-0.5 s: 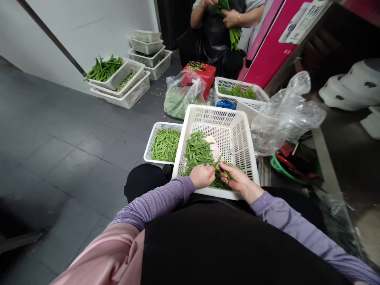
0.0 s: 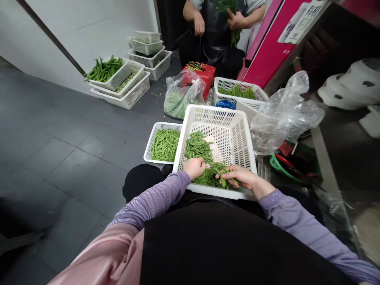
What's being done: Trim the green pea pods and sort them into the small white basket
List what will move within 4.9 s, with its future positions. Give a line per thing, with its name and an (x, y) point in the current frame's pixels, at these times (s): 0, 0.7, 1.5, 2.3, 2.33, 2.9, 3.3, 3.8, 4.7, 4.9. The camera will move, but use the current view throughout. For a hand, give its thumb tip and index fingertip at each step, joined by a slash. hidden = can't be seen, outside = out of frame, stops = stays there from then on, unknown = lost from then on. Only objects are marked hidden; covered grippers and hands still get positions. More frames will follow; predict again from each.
handful of green pea pods: (223, 177) (218, 171) (214, 160) (218, 174) (218, 174) (226, 165) (216, 181) (222, 145) (226, 170) (225, 175)
left hand: (203, 163)/(203, 165) (211, 172)/(209, 175) (205, 177)/(207, 177) (210, 174)/(212, 176) (210, 174)/(211, 175) (211, 175)/(211, 168) (211, 179)/(207, 183) (206, 178)/(211, 175) (217, 168)/(216, 171) (217, 174)/(214, 175)
right hand: (222, 177)/(218, 178) (215, 175)/(215, 172) (215, 161)/(213, 161) (215, 174)/(210, 173) (214, 174)/(209, 173) (219, 161)/(217, 160) (214, 180)/(214, 181) (217, 145)/(217, 146) (218, 164)/(221, 164) (216, 167)/(220, 168)

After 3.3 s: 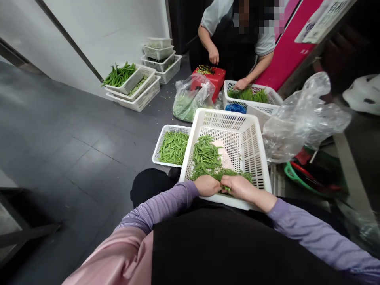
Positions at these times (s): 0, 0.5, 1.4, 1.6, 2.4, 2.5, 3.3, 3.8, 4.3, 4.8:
handful of green pea pods: (226, 188) (232, 150) (236, 178) (235, 183) (230, 185) (231, 182) (216, 183) (231, 178) (238, 177) (229, 154)
left hand: (220, 186)/(216, 190) (215, 183)/(219, 180) (227, 175)/(225, 177) (226, 181)/(223, 181) (221, 186)/(216, 188) (223, 182)/(218, 187) (205, 163)/(202, 166) (216, 173)/(215, 173) (217, 175)/(213, 181) (218, 169)/(220, 171)
right hand: (223, 187)/(223, 188) (226, 150)/(227, 151) (227, 170)/(230, 171) (226, 174)/(230, 175) (230, 193)/(229, 187) (228, 192)/(227, 188) (218, 187)/(214, 187) (228, 186)/(228, 184) (232, 180)/(232, 176) (225, 159)/(225, 157)

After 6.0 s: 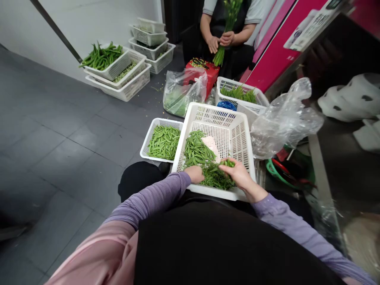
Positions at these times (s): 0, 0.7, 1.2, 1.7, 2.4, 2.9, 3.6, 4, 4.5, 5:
handful of green pea pods: (228, 164) (229, 169) (217, 173) (213, 168) (216, 172) (218, 177) (216, 173) (223, 161) (180, 126) hidden
left hand: (204, 177)/(203, 179) (212, 180)/(209, 185) (207, 171)/(206, 178) (203, 166)/(203, 172) (206, 166)/(203, 171) (208, 170)/(205, 172) (208, 169)/(207, 175) (201, 181)/(203, 180) (207, 188)/(206, 189) (208, 188)/(207, 188)
right hand: (219, 166)/(222, 165) (222, 169)/(223, 167) (210, 173)/(210, 175) (206, 169)/(207, 169) (209, 169)/(209, 170) (214, 174)/(212, 177) (211, 165)/(211, 169) (221, 153)/(219, 153) (176, 113)/(176, 119) (187, 166)/(193, 163)

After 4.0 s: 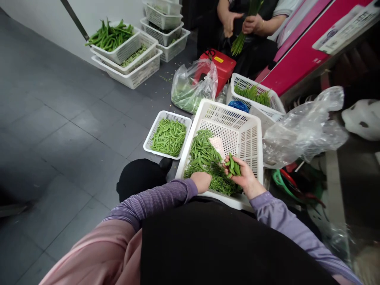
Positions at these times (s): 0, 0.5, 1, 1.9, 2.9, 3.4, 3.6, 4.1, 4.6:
handful of green pea pods: (233, 166) (191, 123) hidden hidden hidden hidden hidden hidden hidden
handful of green pea pods: hidden hidden hidden (222, 179) (231, 184) (236, 186) (234, 190) (218, 177) (217, 177)
left hand: (206, 183)/(208, 183) (211, 192)/(211, 192) (213, 192)/(211, 192) (217, 185)/(214, 183) (221, 192)/(217, 189) (231, 195)/(228, 197) (224, 192)/(216, 194) (215, 165)/(212, 173) (200, 180)/(201, 181)
right hand: (232, 158)/(229, 157) (188, 109)/(186, 115) (193, 166)/(199, 164) (219, 173)/(222, 177) unknown

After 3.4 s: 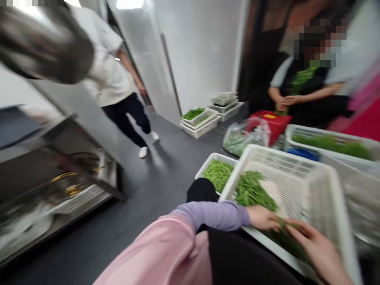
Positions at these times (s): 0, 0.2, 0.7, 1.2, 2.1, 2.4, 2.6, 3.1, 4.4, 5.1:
handful of green pea pods: (286, 226) (283, 229) (260, 205) (260, 207) (261, 210) (276, 205) (269, 204) (262, 209) (277, 214) (275, 221)
left hand: (279, 234)/(277, 238) (270, 228)/(260, 228) (256, 192)/(254, 201) (244, 210)/(245, 213) (261, 207)/(257, 211) (249, 212)/(250, 213) (258, 211)/(262, 206) (259, 207)/(254, 210) (262, 208)/(261, 213) (251, 202)/(256, 200)

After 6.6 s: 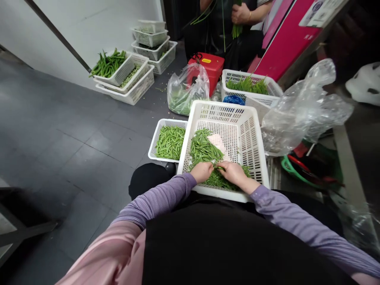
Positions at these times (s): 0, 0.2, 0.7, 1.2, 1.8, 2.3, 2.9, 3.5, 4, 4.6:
handful of green pea pods: (218, 167) (220, 170) (229, 170) (222, 172) (222, 149) (229, 166) (238, 165) (225, 174) (239, 155) (233, 161)
left hand: (213, 168)/(212, 169) (214, 171)/(216, 176) (218, 176)/(220, 174) (215, 173)/(213, 178) (213, 181)/(212, 180) (220, 166)/(220, 171) (219, 175)/(220, 171) (218, 180)/(214, 184) (213, 180)/(216, 180) (217, 174)/(216, 177)
right hand: (219, 169)/(216, 166) (219, 172)/(215, 170) (226, 166)/(227, 168) (218, 176)/(219, 178) (220, 152)/(221, 153) (224, 169)/(224, 168) (231, 162)/(233, 162) (223, 177)/(224, 173) (233, 147)/(234, 151) (224, 158)/(229, 159)

